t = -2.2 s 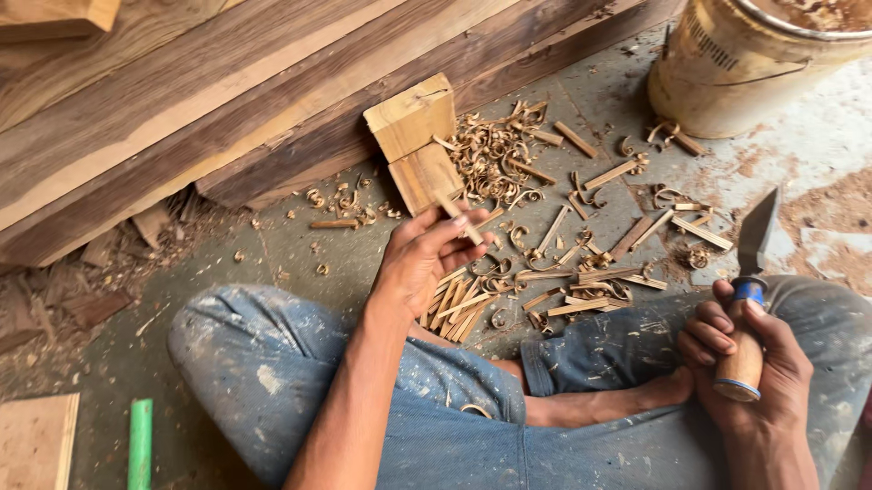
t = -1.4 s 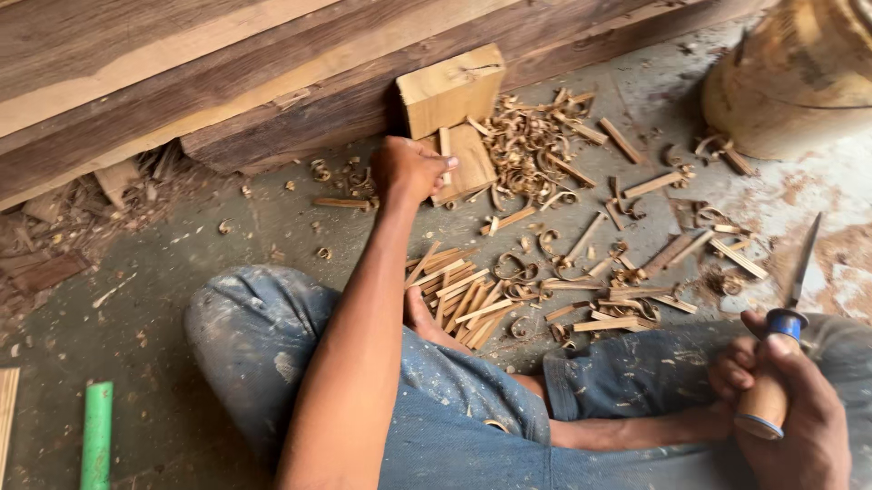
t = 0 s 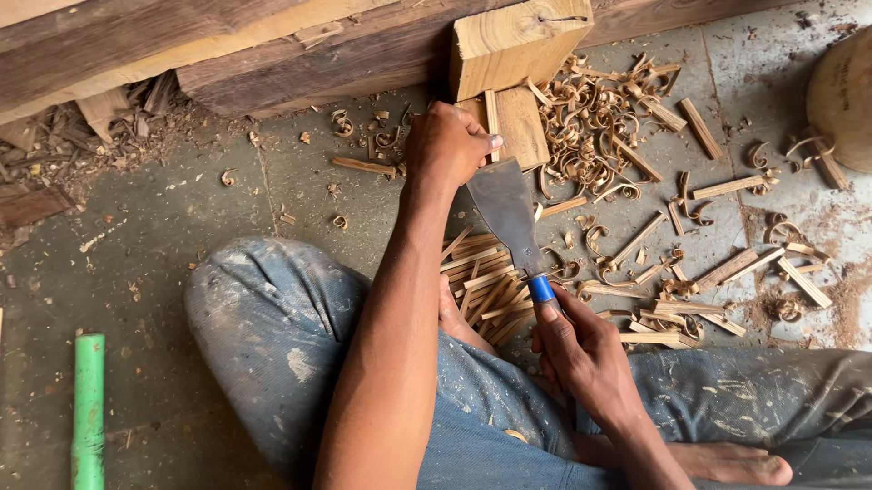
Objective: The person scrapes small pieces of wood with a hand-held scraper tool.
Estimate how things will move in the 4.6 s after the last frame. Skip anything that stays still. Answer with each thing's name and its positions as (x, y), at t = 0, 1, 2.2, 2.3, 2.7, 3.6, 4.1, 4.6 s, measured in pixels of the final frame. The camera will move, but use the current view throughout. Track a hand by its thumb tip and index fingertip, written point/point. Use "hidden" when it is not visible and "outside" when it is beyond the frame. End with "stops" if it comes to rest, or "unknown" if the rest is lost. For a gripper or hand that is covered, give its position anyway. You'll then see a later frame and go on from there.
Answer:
scraper with wooden handle and blue collar: (531, 269) (532, 270) (527, 263) (526, 261) (530, 247) (536, 286) (531, 247) (531, 225)
left hand: (500, 141)/(485, 149) (498, 142)/(484, 151) (553, 296)/(524, 228) (556, 290)/(524, 222) (555, 270)/(524, 206) (568, 319)/(527, 254) (558, 272)/(521, 212) (556, 248)/(530, 193)
right hand: (545, 310)/(539, 284) (546, 308)/(538, 283) (545, 303)/(529, 287) (546, 305)/(532, 288) (549, 284)/(536, 278) (560, 322)/(542, 315) (551, 282)/(533, 280) (552, 253)/(539, 270)

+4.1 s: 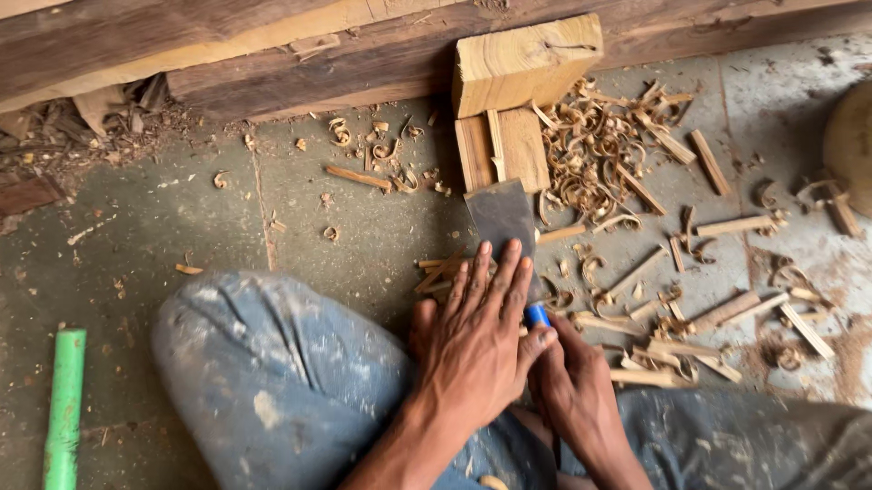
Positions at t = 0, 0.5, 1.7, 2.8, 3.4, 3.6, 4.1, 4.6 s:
scraper with wooden handle and blue collar: (527, 294) (531, 268) (530, 229) (539, 282) (531, 248) (535, 248) (537, 239) (602, 270)
left hand: (553, 330)/(519, 258) (554, 300)/(532, 235) (578, 259)/(536, 174) (577, 285)/(533, 210) (568, 281)/(521, 203) (563, 270)/(521, 196) (564, 256)/(531, 187) (509, 160)/(500, 146)
right hand: (546, 333)/(529, 324) (551, 300)/(537, 313) (531, 282)/(535, 290) (559, 303)/(544, 326) (541, 287)/(530, 321) (539, 265)/(533, 271) (548, 258)/(539, 305) (630, 292)/(581, 334)

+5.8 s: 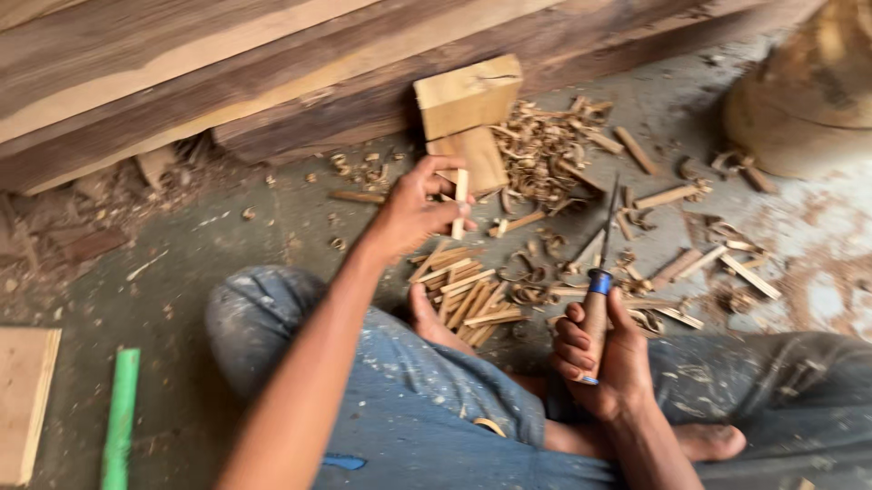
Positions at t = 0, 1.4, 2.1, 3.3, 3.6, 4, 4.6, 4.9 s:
scraper with wooden handle and blue collar: (601, 275) (533, 264) (467, 231) (478, 234) (468, 204) (482, 241) (529, 230) (576, 301)
small thin wooden strip: (461, 203) (448, 146) (437, 135) (437, 135) (437, 135) (437, 135) (437, 135) (453, 144)
left hand: (461, 206)/(463, 168) (453, 146)/(444, 151) (481, 249)/(448, 194) (495, 247)/(458, 201) (492, 224)/(461, 179) (499, 267)/(466, 219) (447, 164)/(431, 147) (476, 154)/(454, 144)
right hand: (613, 286)/(576, 314) (538, 290)/(528, 325) (481, 252)/(479, 287) (497, 251)/(497, 286) (493, 229)/(495, 274) (497, 261)/(498, 311) (547, 246)/(527, 290) (591, 311)/(562, 355)

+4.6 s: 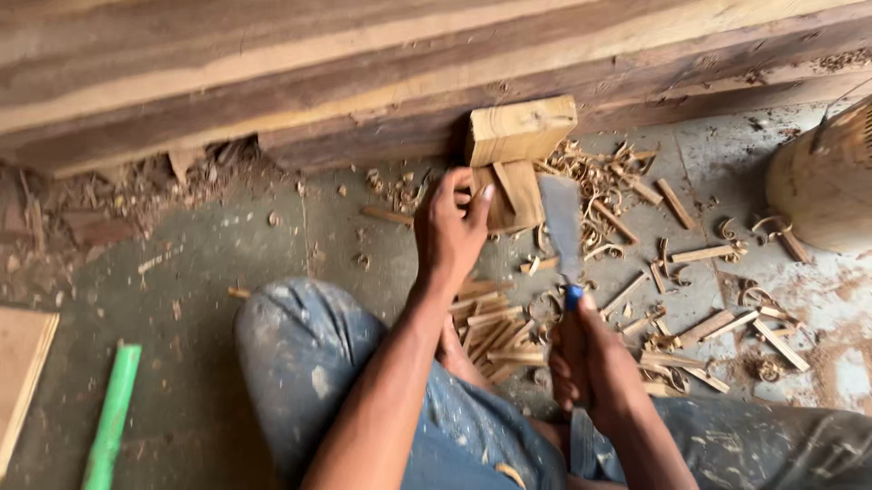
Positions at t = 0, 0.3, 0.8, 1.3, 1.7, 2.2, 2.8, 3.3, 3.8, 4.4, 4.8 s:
scraper with wooden handle and blue collar: (572, 283) (611, 362) (615, 347) (613, 346) (608, 345) (563, 332) (523, 310) (524, 314) (524, 312) (520, 292) (518, 291)
small thin wooden strip: (505, 186) (503, 183) (489, 198) (487, 194) (486, 198) (490, 189) (489, 186) (489, 187) (491, 187) (501, 166) (501, 166)
left hand: (495, 203)/(481, 183) (522, 193)/(501, 180) (492, 200)/(484, 191) (496, 206)/(479, 197) (486, 201)/(480, 202) (488, 196)/(482, 201) (491, 199)/(479, 207) (489, 199)/(478, 205) (488, 199)/(478, 207) (543, 310)/(513, 253) (537, 307)/(511, 255)
right hand: (589, 302)/(563, 344) (627, 375)/(591, 416) (633, 370)/(596, 403) (630, 369)/(593, 400) (623, 369)/(588, 400) (556, 364)/(550, 380) (534, 333)/(528, 368) (535, 335)/(531, 371) (535, 333)/(528, 367) (540, 328)/(531, 352) (532, 317)/(527, 348)

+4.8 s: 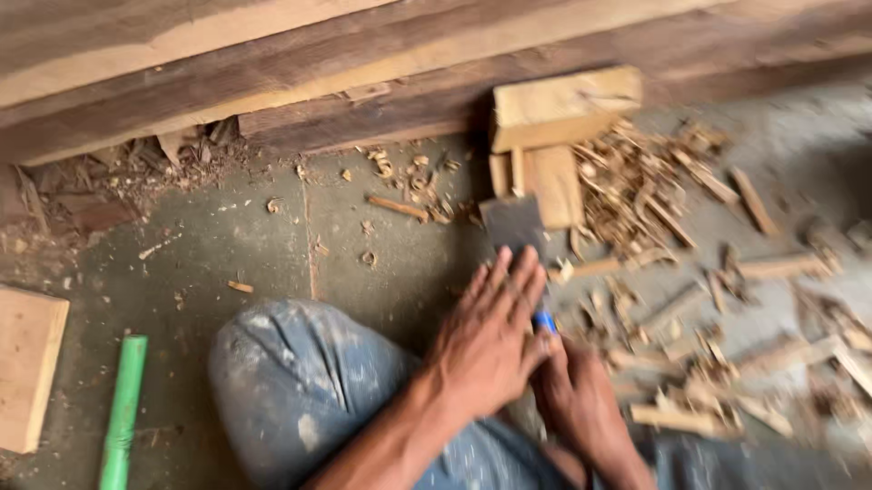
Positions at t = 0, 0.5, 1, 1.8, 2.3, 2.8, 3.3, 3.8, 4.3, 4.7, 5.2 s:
scraper with wooden handle and blue collar: (535, 302) (543, 299) (546, 274) (564, 233) (624, 284) (680, 372) (670, 370) (664, 366) (613, 365) (546, 333) (534, 322)
left hand: (553, 330)/(531, 261) (558, 343)/(535, 272) (571, 314)/(544, 236) (590, 258)/(556, 187) (505, 187)/(492, 158) (496, 173)/(488, 153) (519, 190)/(520, 169) (506, 178)/(509, 173) (527, 169)/(511, 173) (523, 176)/(510, 182) (515, 173)/(503, 185)
right hand: (550, 332)/(542, 362) (559, 332)/(550, 373) (557, 306)/(550, 346) (568, 282)/(565, 321) (632, 311)/(605, 355) (691, 404)/(638, 429) (685, 398)/(631, 426) (676, 391)/(625, 417) (616, 402)/(590, 414) (553, 358)/(541, 395) (541, 352)/(528, 383)

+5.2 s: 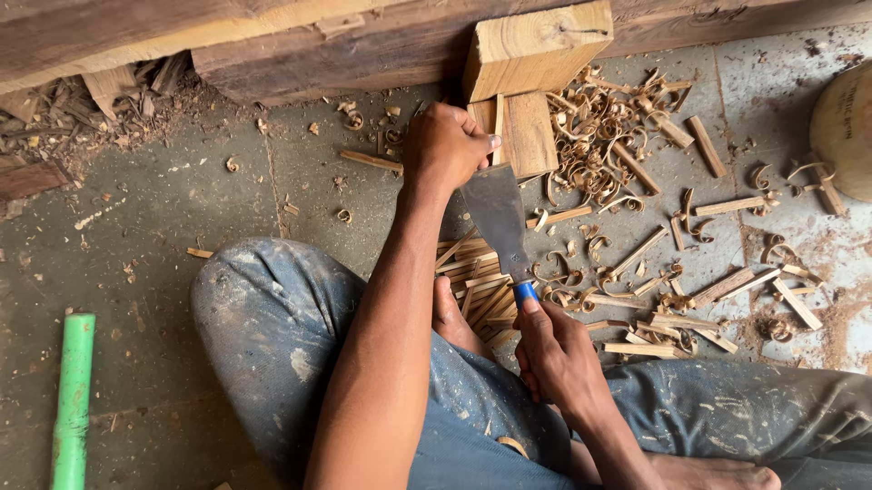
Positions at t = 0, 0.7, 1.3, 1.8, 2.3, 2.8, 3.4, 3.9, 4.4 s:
scraper with wooden handle and blue collar: (520, 278) (521, 252) (525, 260) (533, 208) (628, 337) (653, 327) (646, 324) (627, 325) (523, 289)
small thin wooden strip: (497, 129) (498, 135) (498, 135) (508, 135) (518, 134) (495, 157) (491, 153) (490, 141) (498, 139)
left hand: (494, 139)/(483, 151) (541, 261)/(521, 203) (539, 296)/(519, 234) (537, 223)/(531, 173) (528, 155)/(506, 149) (499, 168)/(504, 151) (495, 165)/(485, 141) (490, 141)/(486, 141) (504, 140)/(480, 150)
right hand: (529, 303)/(517, 337) (529, 278)/(519, 313) (540, 292)/(531, 325) (551, 240)/(537, 290) (638, 354)/(596, 385) (664, 350)/(619, 376) (656, 348)/(616, 370) (629, 349)/(596, 378) (532, 311)/(515, 347)

